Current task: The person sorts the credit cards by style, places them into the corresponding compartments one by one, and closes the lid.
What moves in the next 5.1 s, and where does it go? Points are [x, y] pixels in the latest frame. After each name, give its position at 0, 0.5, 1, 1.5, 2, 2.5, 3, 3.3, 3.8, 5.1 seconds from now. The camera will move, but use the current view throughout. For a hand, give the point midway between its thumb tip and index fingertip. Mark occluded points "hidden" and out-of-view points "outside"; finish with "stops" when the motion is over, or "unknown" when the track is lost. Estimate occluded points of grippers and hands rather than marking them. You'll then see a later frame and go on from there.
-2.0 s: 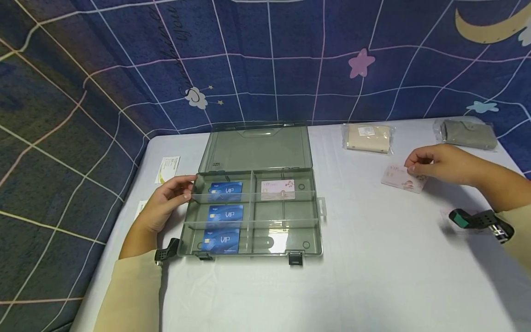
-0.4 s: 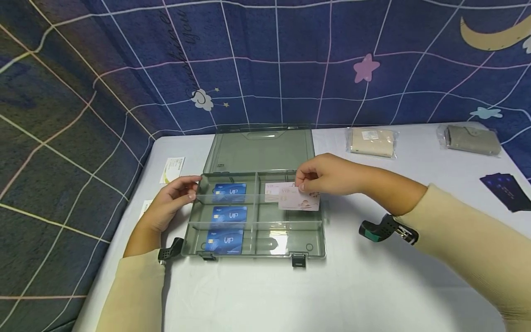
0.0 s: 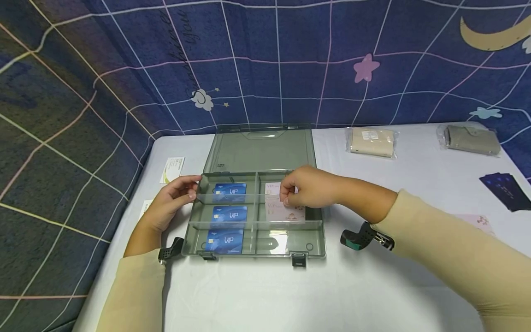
pink floral card: [471, 223] [471, 223] [471, 223] [471, 223] [471, 223] [471, 223] [473, 224] [474, 224] hidden [393, 216]
right hand: [282, 203] [283, 212] [285, 211] [315, 204] [377, 211] [437, 217] [461, 225] [464, 226] unknown

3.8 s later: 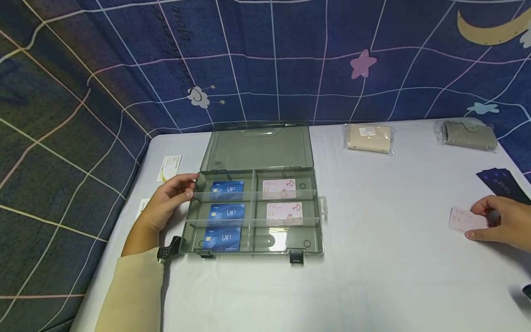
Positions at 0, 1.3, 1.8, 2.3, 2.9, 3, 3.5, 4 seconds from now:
pink floral card: hidden [387, 214] [329, 219] [292, 230] [282, 242] stops

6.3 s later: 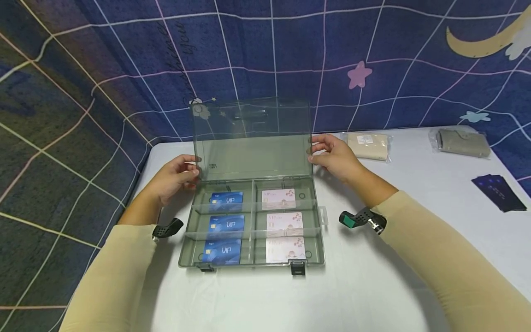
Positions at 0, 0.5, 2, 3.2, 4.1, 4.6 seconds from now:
left hand: [197, 167] [193, 162] [190, 190] [191, 224] [189, 235] [191, 240]
right hand: [304, 150] [307, 145] [311, 188] [307, 214] [302, 217] [261, 231]

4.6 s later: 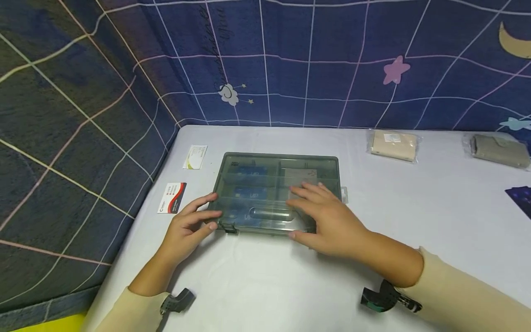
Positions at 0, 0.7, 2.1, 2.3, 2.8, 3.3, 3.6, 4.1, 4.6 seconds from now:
left hand: [214, 220] [217, 224] [216, 223] [217, 223] [217, 222] [217, 222] [217, 223] [240, 226] [284, 237]
right hand: [283, 218] [224, 228] [225, 225] [224, 224] [224, 222] [224, 222] [228, 224] [275, 229] [308, 233]

